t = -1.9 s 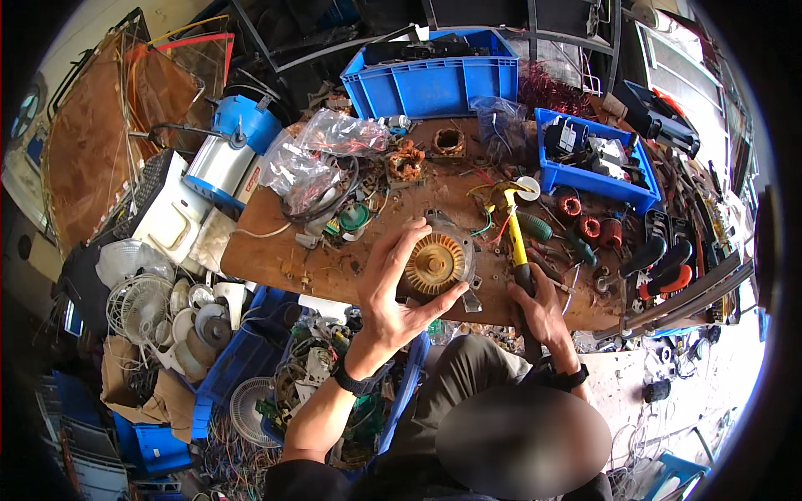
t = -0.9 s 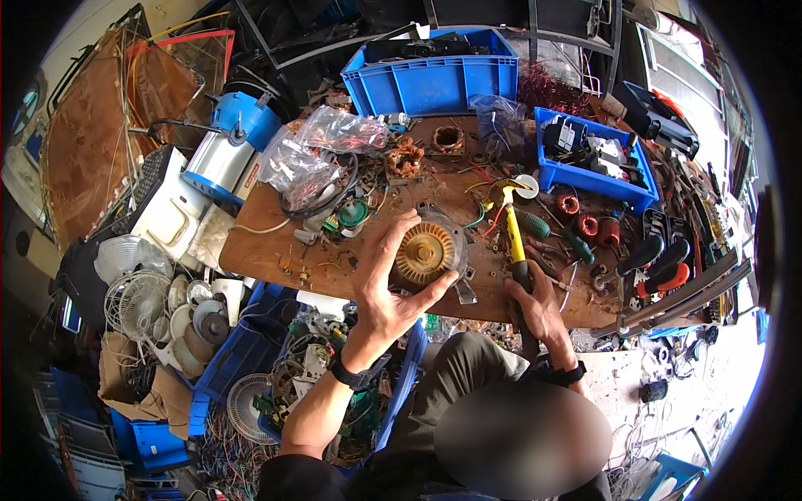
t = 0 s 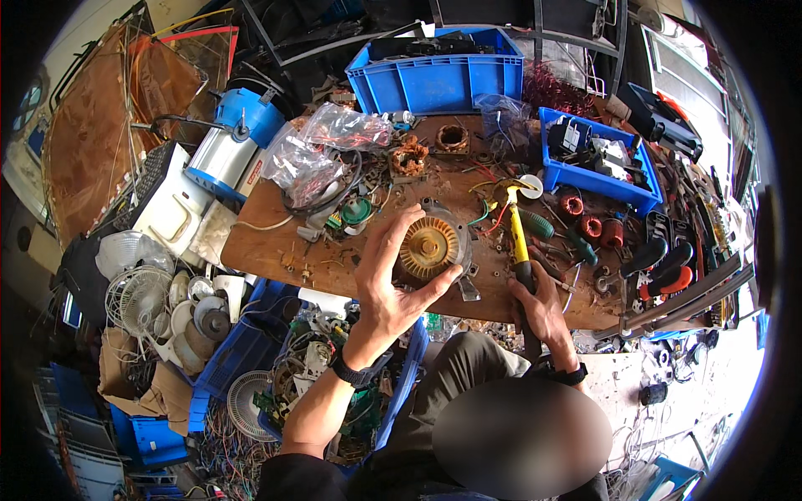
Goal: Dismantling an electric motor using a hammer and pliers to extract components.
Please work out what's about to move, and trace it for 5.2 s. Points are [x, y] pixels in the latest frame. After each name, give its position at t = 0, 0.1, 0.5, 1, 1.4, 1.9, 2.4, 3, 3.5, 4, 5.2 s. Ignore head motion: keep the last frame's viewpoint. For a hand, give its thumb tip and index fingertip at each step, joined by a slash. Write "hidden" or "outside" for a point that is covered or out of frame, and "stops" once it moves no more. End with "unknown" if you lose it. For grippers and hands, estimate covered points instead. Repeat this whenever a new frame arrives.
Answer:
electric motor with brass impeller: [434, 249] [435, 250] [423, 224] [418, 219] [426, 216] [427, 219] [431, 214] [423, 237] [420, 257] [419, 257] [415, 249]
left hand: [453, 265]/[417, 208] [454, 264]/[419, 209] [435, 211]/[411, 181] [411, 208]/[406, 172] [397, 193]/[402, 170] [390, 190]/[396, 165] [428, 217]/[403, 166] [443, 260]/[402, 215] [448, 286]/[405, 246] [446, 285]/[402, 247] [439, 272]/[393, 231]

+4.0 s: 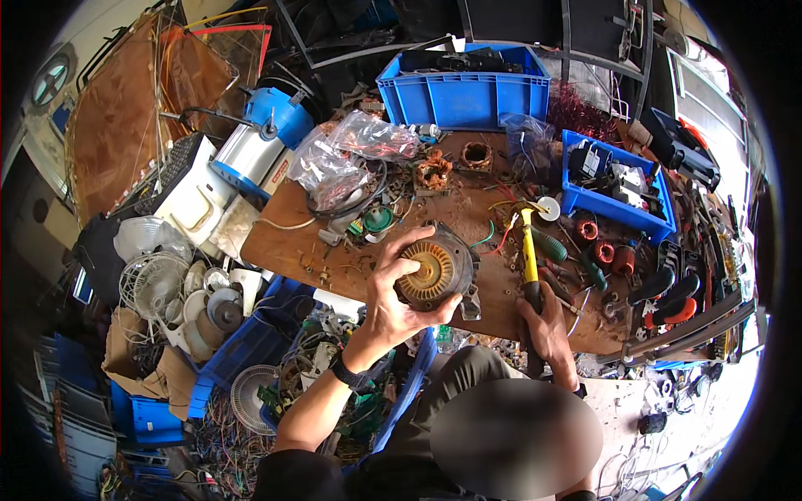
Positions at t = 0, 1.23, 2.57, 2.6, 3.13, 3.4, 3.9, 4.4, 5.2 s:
electric motor with brass impeller: [436, 269] [433, 261] [438, 250] [440, 249] [442, 241] [441, 235] stops
left hand: [460, 298]/[421, 259] [454, 285]/[414, 243] [458, 265]/[428, 219] [459, 266]/[429, 219] [461, 255]/[431, 207] [460, 245]/[427, 195] [465, 232]/[431, 186] stops

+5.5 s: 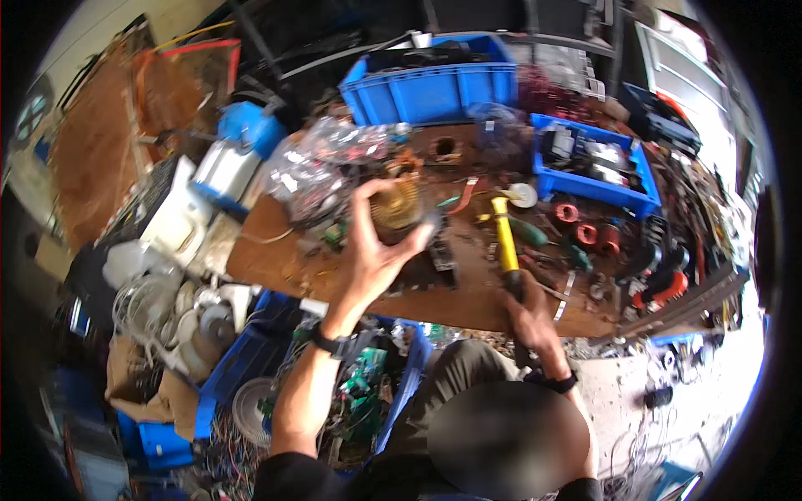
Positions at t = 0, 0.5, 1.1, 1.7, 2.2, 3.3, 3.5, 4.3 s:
electric motor with brass impeller: [411, 228] [395, 241] [383, 237] [389, 239] [403, 236] [403, 234] [393, 241] [374, 279]
yellow claw hammer with black grip: [509, 261] [489, 261] [480, 256] [481, 256] [498, 254] [498, 257] [494, 259] [496, 264]
left hand: [423, 227]/[386, 186] [382, 226]/[357, 191] [365, 219]/[342, 188] [368, 221]/[347, 189] [414, 221]/[380, 186] [419, 228]/[386, 188] [411, 243]/[379, 202] [384, 307]/[333, 272]
right hand: [498, 291]/[505, 280] [483, 291]/[491, 280] [473, 287]/[480, 275] [470, 286]/[479, 277] [490, 285]/[497, 272] [491, 287]/[507, 266] [487, 291]/[501, 277] [491, 293]/[502, 276]

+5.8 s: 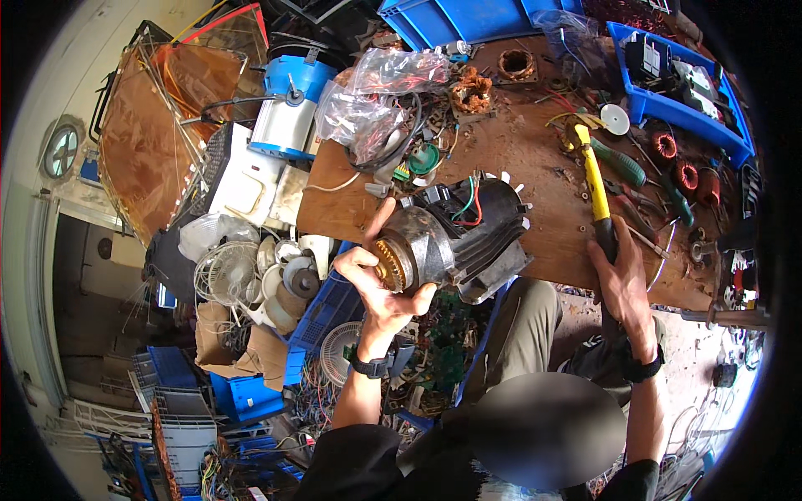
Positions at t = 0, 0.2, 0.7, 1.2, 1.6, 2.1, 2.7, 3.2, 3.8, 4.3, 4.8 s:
left hand: [443, 288]/[374, 253] [443, 285]/[374, 250] [447, 281]/[377, 252] [451, 282]/[382, 254] [452, 279]/[385, 250] [451, 279]/[383, 250] [450, 278]/[382, 254] [448, 277]/[381, 249] [445, 274]/[380, 246] [441, 280]/[371, 228] [432, 280]/[362, 223]

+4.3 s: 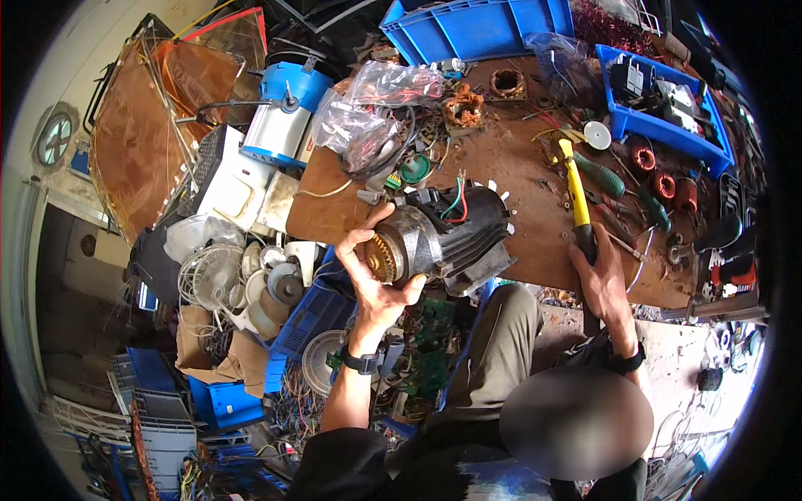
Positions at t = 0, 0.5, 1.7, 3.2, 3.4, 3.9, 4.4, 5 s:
electric motor with brass impeller: [439, 235] [442, 236] [441, 229] [451, 216] [458, 207] [480, 202] [474, 206] [441, 198]
left hand: [432, 278]/[367, 228] [424, 278]/[359, 223] [424, 260]/[363, 203] [408, 221]/[383, 170] [421, 202]/[397, 152] [456, 195]/[431, 139] [442, 198]/[418, 145] [391, 181]/[380, 141]

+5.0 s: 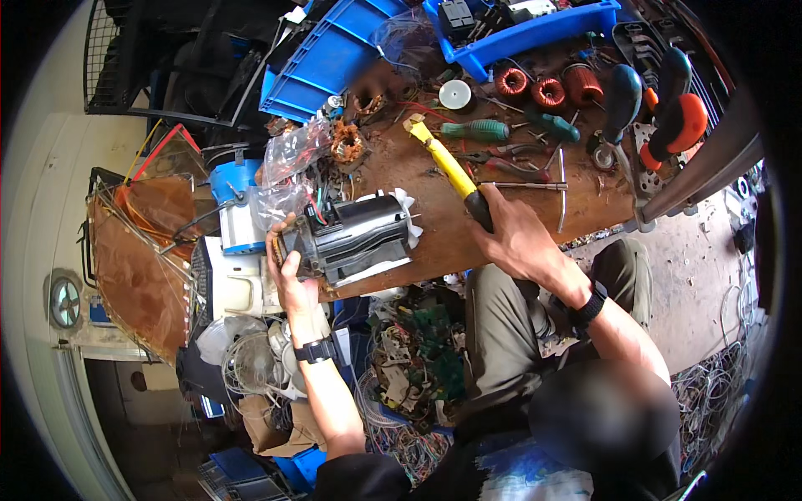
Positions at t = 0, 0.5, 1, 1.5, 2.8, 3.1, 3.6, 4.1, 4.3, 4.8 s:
electric motor with brass impeller: [347, 239] [339, 240] [347, 238] [358, 236] [353, 221] [340, 223] [350, 221] [361, 213] [358, 215] [356, 216]
yellow claw hammer with black grip: [465, 185] [465, 187] [466, 185] [464, 187] [468, 185] [474, 179] [480, 155] [410, 235] [408, 245] [386, 258]
left hand: [295, 252]/[281, 221] [280, 251]/[277, 225] [284, 247]/[281, 223] [286, 234]/[288, 211] [348, 201]/[327, 168] [338, 218]/[314, 167] [302, 201]/[323, 171] [314, 187]/[330, 163] [311, 187]/[328, 165] [299, 194]/[330, 163]
right hand: [474, 225]/[489, 205] [474, 225]/[485, 208] [474, 222]/[490, 205] [475, 222]/[484, 206] [475, 220]/[488, 199] [483, 216]/[496, 195] [478, 204]/[490, 189] [410, 275]/[440, 271] [406, 284]/[439, 279] [392, 308]/[423, 298]

